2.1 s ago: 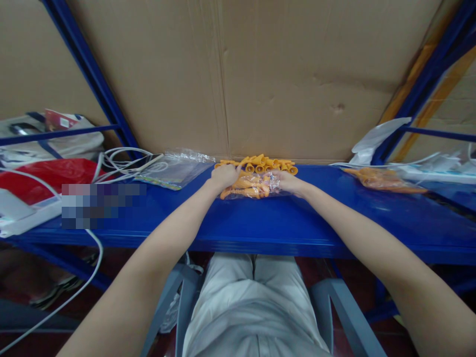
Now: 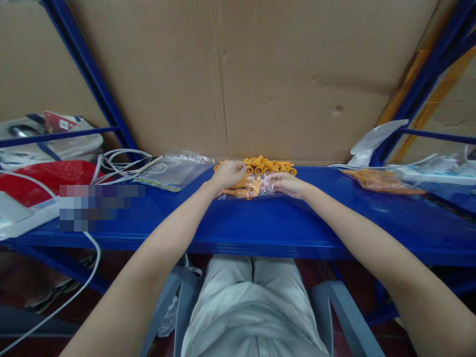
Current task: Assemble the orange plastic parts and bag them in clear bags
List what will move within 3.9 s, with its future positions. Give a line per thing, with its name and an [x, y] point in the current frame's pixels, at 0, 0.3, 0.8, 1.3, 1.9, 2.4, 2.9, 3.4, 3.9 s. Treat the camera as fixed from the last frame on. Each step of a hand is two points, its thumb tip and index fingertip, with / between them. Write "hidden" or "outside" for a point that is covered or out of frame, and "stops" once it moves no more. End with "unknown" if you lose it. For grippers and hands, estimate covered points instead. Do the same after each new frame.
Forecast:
clear bag filled with orange parts: [248, 185] [248, 185] [247, 186] [247, 185] [246, 195] [251, 199] [252, 201] stops
left hand: [245, 168]/[245, 172] [245, 171]/[245, 175] [242, 170]/[243, 171] [242, 166]/[243, 169] [235, 160]/[234, 173] [244, 176]/[243, 186] [246, 176]/[245, 178] [241, 178]/[237, 177] [237, 181]/[239, 180]
right hand: [264, 188]/[262, 184] [268, 184]/[266, 184] [265, 187]/[267, 188] [270, 183]/[270, 186] [273, 174]/[275, 176] [274, 170]/[282, 174] [268, 179]/[275, 183] [270, 178]/[276, 182] [276, 182]/[276, 182]

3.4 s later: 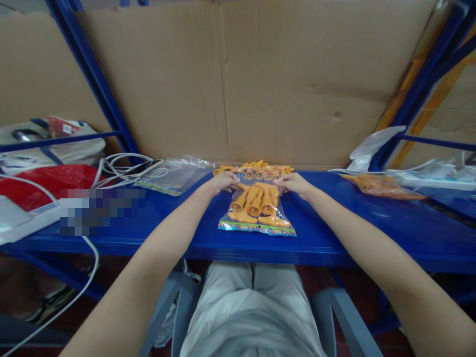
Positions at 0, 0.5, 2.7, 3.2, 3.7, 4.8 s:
clear bag filled with orange parts: [256, 205] [256, 206] hidden hidden [389, 180] [387, 180]
left hand: [242, 182]/[238, 181] [238, 185]/[240, 185] [238, 166]/[243, 159] [241, 170]/[245, 162] [240, 170]/[244, 163] [240, 172]/[244, 166]

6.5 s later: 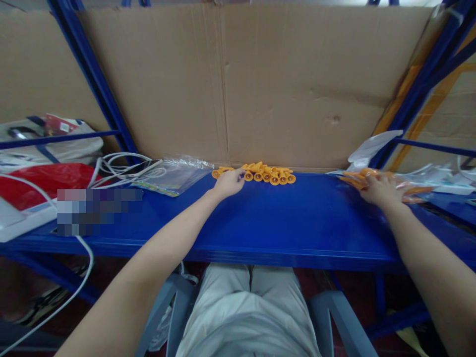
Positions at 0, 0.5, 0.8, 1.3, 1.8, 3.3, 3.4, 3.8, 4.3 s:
clear bag with colorful header: [173, 176] [173, 176] [173, 176] [174, 175] [174, 175] [220, 175] [225, 181] [226, 179] [228, 185]
left hand: [241, 179]/[245, 174] [242, 182]/[245, 177] [238, 182]/[239, 179] [204, 181]/[197, 175] [200, 180]/[192, 179] [232, 175]/[232, 179] [237, 186]/[235, 192] [242, 190]/[242, 181] [241, 190]/[236, 195]

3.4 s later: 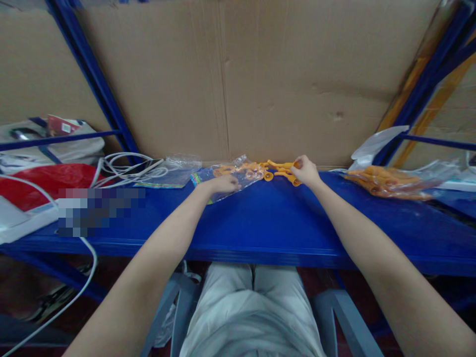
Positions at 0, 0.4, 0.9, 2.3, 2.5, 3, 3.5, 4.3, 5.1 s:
clear bag with colorful header: [227, 179] [228, 178] [230, 183] [235, 188] [238, 190] [237, 192] [241, 193] [248, 185] [251, 186]
orange plastic horn-shaped part: [286, 166] [291, 164] [278, 168] [266, 181] [264, 188] [250, 189] [252, 185] [257, 180] hidden
left hand: [239, 184]/[236, 190] [244, 188]/[243, 180] [243, 188]/[238, 194] [255, 182]/[263, 178] [257, 182]/[265, 180] [222, 175]/[212, 167] [224, 187]/[223, 184] [228, 185]/[230, 180] [227, 185]/[232, 181]
right hand: [291, 168]/[293, 163] [299, 160]/[304, 156] [281, 161]/[287, 158] [272, 178]/[273, 172] [268, 196]/[264, 189] [260, 195]/[256, 190] [261, 191]/[258, 187] [263, 184]/[256, 180] unknown

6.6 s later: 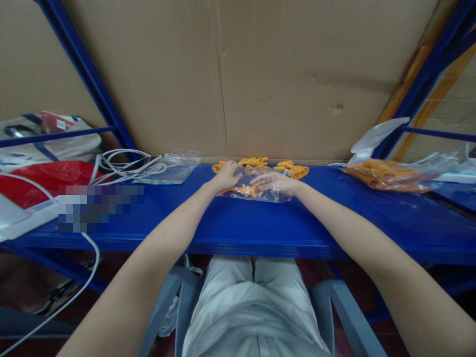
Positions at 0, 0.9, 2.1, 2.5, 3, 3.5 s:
orange plastic horn-shaped part: hidden hidden [295, 149] [284, 179] [276, 183] [256, 180]
left hand: [240, 174]/[243, 169] [248, 177]/[248, 169] [245, 179]/[240, 172] [245, 178]/[240, 172] [247, 179]/[242, 172] [248, 164]/[253, 167]
right hand: [257, 190]/[249, 185] [255, 192]/[248, 188] [307, 143]/[301, 143] [290, 175]/[289, 172] [276, 190]/[286, 190] [262, 183]/[261, 180]

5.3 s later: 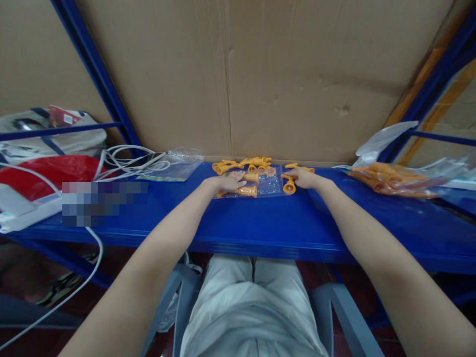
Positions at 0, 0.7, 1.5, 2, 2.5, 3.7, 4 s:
orange plastic horn-shaped part: [289, 183] [285, 189] [287, 178] [284, 180] [288, 181] [263, 177] [263, 170]
right hand: [293, 180]/[281, 175] [294, 184]/[277, 182] [302, 174]/[292, 171] [297, 178]/[290, 177] [302, 178]/[290, 178] [276, 178]/[267, 173] [281, 171]/[271, 162]

